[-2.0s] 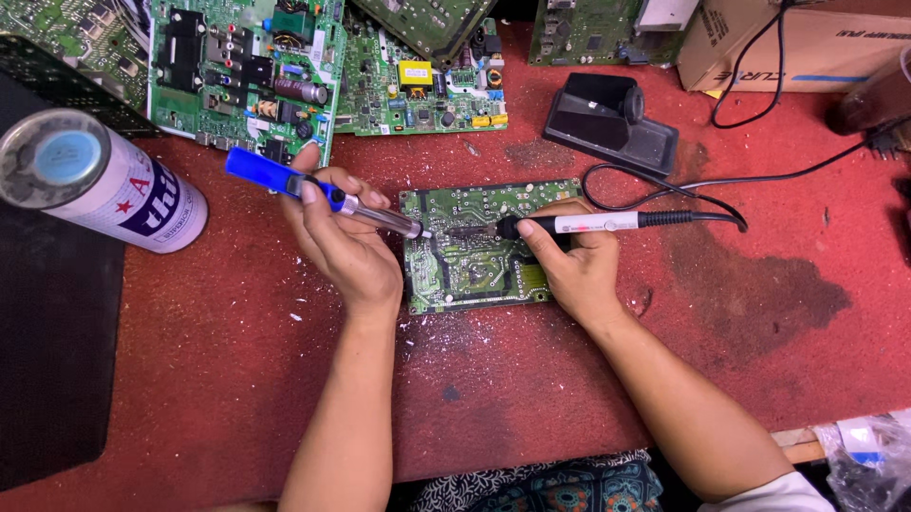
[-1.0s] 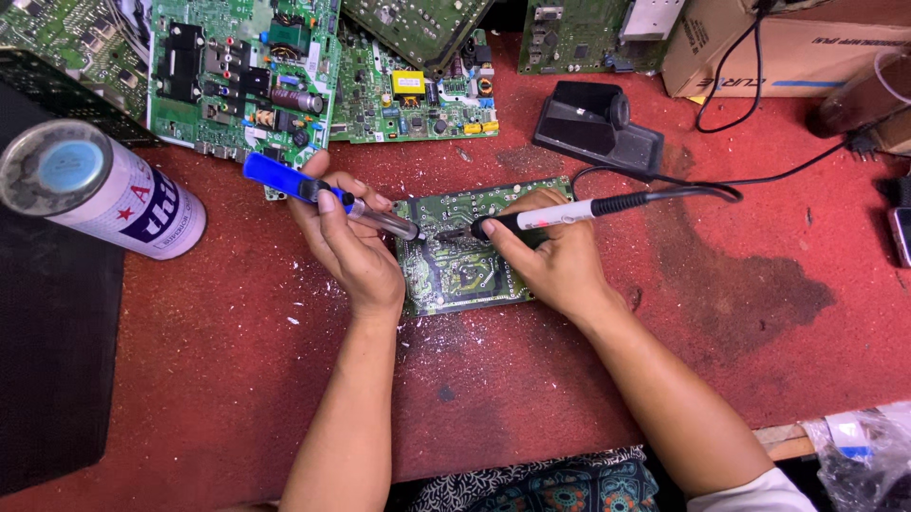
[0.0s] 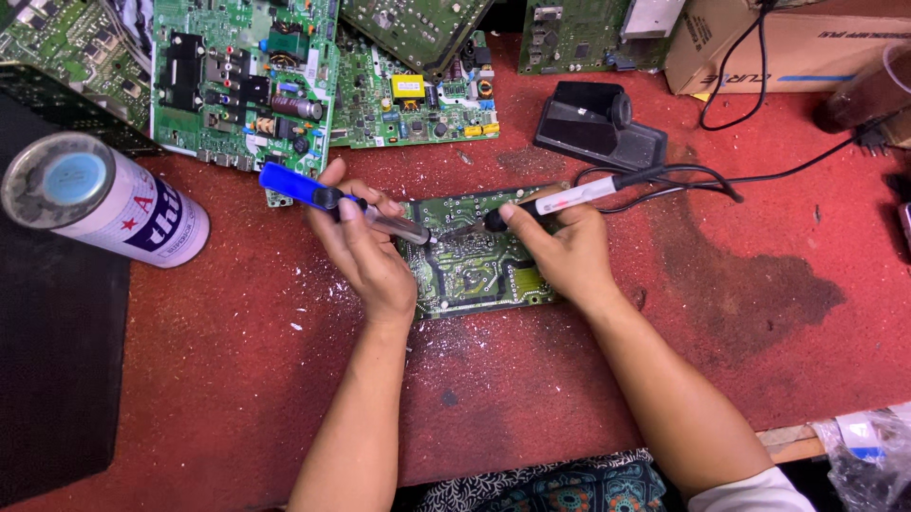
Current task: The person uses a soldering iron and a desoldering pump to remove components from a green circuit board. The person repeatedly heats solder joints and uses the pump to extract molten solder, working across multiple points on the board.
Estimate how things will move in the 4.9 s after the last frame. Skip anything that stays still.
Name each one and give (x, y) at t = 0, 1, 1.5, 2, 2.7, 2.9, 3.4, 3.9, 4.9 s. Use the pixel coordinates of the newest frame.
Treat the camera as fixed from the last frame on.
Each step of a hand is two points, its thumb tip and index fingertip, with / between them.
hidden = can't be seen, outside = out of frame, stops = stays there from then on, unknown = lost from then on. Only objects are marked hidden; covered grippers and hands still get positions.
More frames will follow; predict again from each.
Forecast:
blue and silver desoldering pump: (349, 206) (273, 207) (291, 218) (322, 212) (327, 212) (328, 212) (336, 212) (344, 212) (288, 224)
white and black soldering iron: (558, 202) (565, 214) (564, 213) (557, 217) (529, 216) (527, 217) (530, 214) (537, 207) (576, 208)
left hand: (346, 207)/(338, 169) (255, 195)/(290, 174) (243, 210)/(247, 169) (294, 204)/(294, 169) (306, 203)/(301, 169) (308, 203)/(303, 169) (318, 204)/(313, 171) (328, 204)/(323, 172) (251, 220)/(321, 219)
right hand: (509, 215)/(515, 216) (511, 223)/(519, 223) (509, 219)/(517, 221) (500, 228)/(511, 227) (477, 223)/(492, 222) (476, 223)/(491, 221) (478, 222)/(493, 221) (490, 225)/(505, 223) (520, 214)/(531, 216)

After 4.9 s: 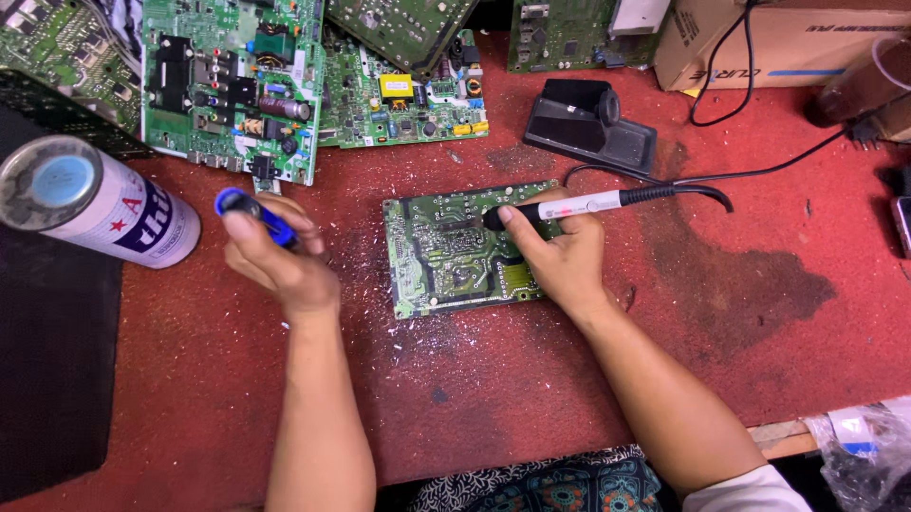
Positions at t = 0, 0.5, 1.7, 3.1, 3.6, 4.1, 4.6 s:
blue and silver desoldering pump: (270, 228) (263, 221) (322, 209) (326, 212) (341, 211) (466, 220) (261, 224)
white and black soldering iron: (561, 208) (574, 205) (556, 222) (556, 222) (558, 223) (588, 216) (560, 230)
left hand: (232, 223)/(305, 222) (221, 210)/(220, 175) (306, 203)/(300, 167) (312, 208)/(305, 170) (326, 208)/(320, 170) (473, 224)/(449, 168) (237, 213)/(304, 212)
right hand: (505, 214)/(516, 216) (521, 210)/(525, 216) (503, 228)/(508, 226) (502, 226)/(507, 226) (502, 228)/(507, 226) (538, 211)/(540, 211) (504, 235)/(514, 228)

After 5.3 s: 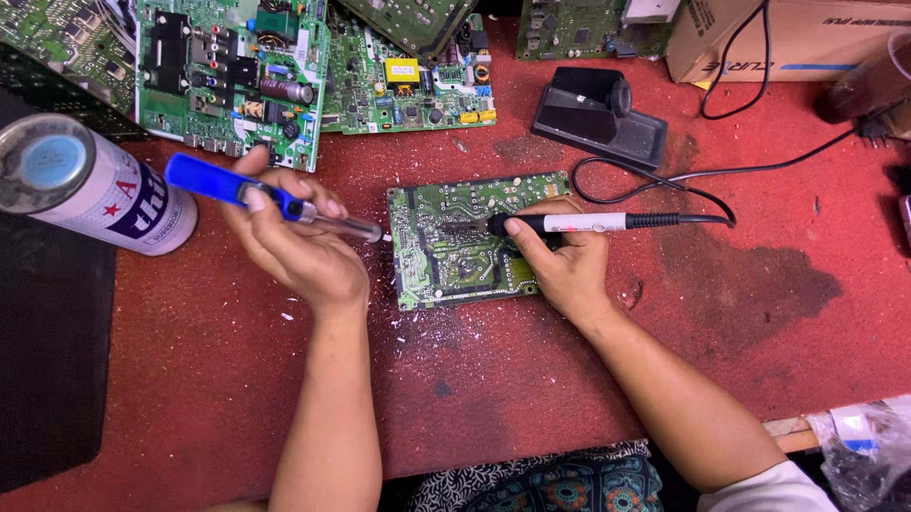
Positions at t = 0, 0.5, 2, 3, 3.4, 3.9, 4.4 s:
blue and silver desoldering pump: (280, 205) (315, 198) (373, 189) (358, 191) (358, 192) (371, 188) (444, 182)
white and black soldering iron: (565, 222) (565, 218) (587, 212) (566, 218) (565, 217) (576, 215) (598, 207)
left hand: (249, 194)/(253, 154) (299, 194)/(296, 152) (381, 191)/(367, 147) (357, 192)/(344, 150) (357, 193)/(342, 150) (373, 188)/(362, 145) (456, 182)/(448, 148)
right hand: (510, 224)/(520, 218) (511, 222)/(517, 218) (533, 212)/(538, 213) (511, 220)/(519, 217) (509, 219)/(516, 218) (520, 215)/(523, 216) (544, 201)/(547, 205)

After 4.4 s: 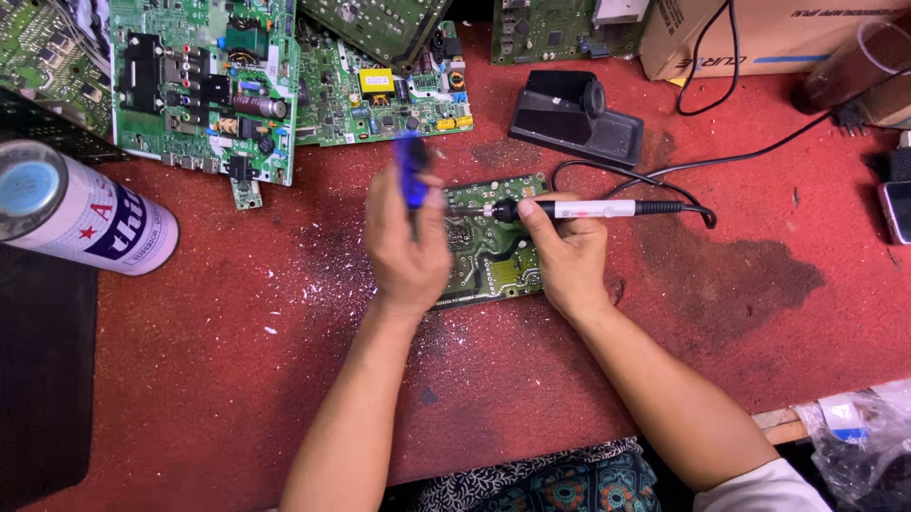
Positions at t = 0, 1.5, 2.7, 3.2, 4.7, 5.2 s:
blue and silver desoldering pump: (414, 192) (284, 211) (425, 198) (234, 223) (294, 210) (305, 207)
white and black soldering iron: (574, 209) (542, 223) (590, 206) (548, 222) (538, 226) (538, 226)
left hand: (426, 191)/(416, 158) (258, 209)/(262, 171) (434, 198)/(402, 147) (205, 211)/(269, 214) (274, 204)/(275, 170) (286, 201)/(289, 169)
right hand: (520, 205)/(523, 208) (489, 227)/(496, 223) (543, 195)/(543, 197) (494, 226)/(503, 219) (483, 228)/(492, 224) (483, 228)/(492, 225)

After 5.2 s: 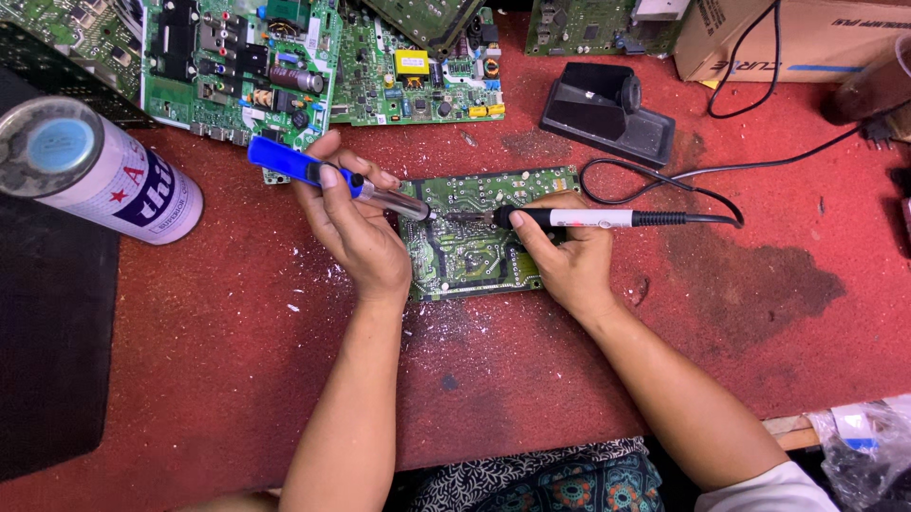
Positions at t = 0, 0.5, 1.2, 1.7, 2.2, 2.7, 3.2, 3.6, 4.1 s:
blue and silver desoldering pump: (346, 182) (349, 182) (506, 192) (275, 179) (308, 170) (335, 172) (348, 167) (349, 168) (488, 174)
white and black soldering iron: (571, 218) (572, 218) (619, 202) (577, 213) (573, 215) (568, 221) (570, 218) (571, 218) (625, 204)
left hand: (328, 174)/(331, 142) (333, 174)/(335, 142) (520, 196)/(528, 149) (262, 154)/(244, 128) (295, 155)/(259, 123) (333, 156)/(289, 126) (348, 152)/(307, 116) (351, 153)/(313, 120) (495, 176)/(484, 122)
right hand: (514, 217)/(524, 214) (514, 216)/(523, 215) (568, 190)/(570, 189) (521, 214)/(531, 209) (518, 214)/(526, 209) (514, 217)/(525, 215) (516, 217)/(526, 215) (517, 217)/(527, 215) (584, 184)/(581, 188)

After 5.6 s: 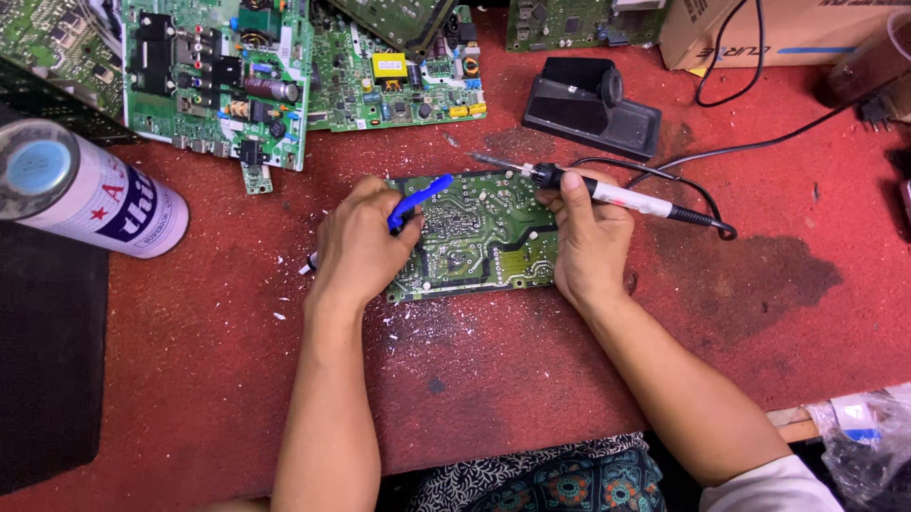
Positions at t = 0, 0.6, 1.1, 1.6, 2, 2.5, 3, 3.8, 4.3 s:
blue and silver desoldering pump: (387, 223) (321, 197) (350, 205) (321, 192) (355, 210) (349, 209) (347, 215) (345, 215) (354, 217)
white and black soldering iron: (609, 193) (601, 195) (553, 212) (565, 204) (554, 215) (561, 215) (570, 206) (599, 198) (566, 211)
left hand: (418, 229)/(406, 223) (339, 197)/(337, 190) (373, 201)/(365, 210) (343, 175)/(328, 174) (380, 208)/(362, 189) (368, 205)/(358, 174) (365, 222)/(376, 211) (371, 217)/(371, 207) (371, 228)/(368, 225)
right hand: (571, 174)/(570, 173) (559, 179)/(559, 174) (496, 219)/(506, 208) (512, 200)/(520, 184) (498, 223)/(507, 208) (503, 224)/(511, 210) (523, 203)/(531, 185) (551, 194)/(549, 192) (513, 221)/(516, 210)

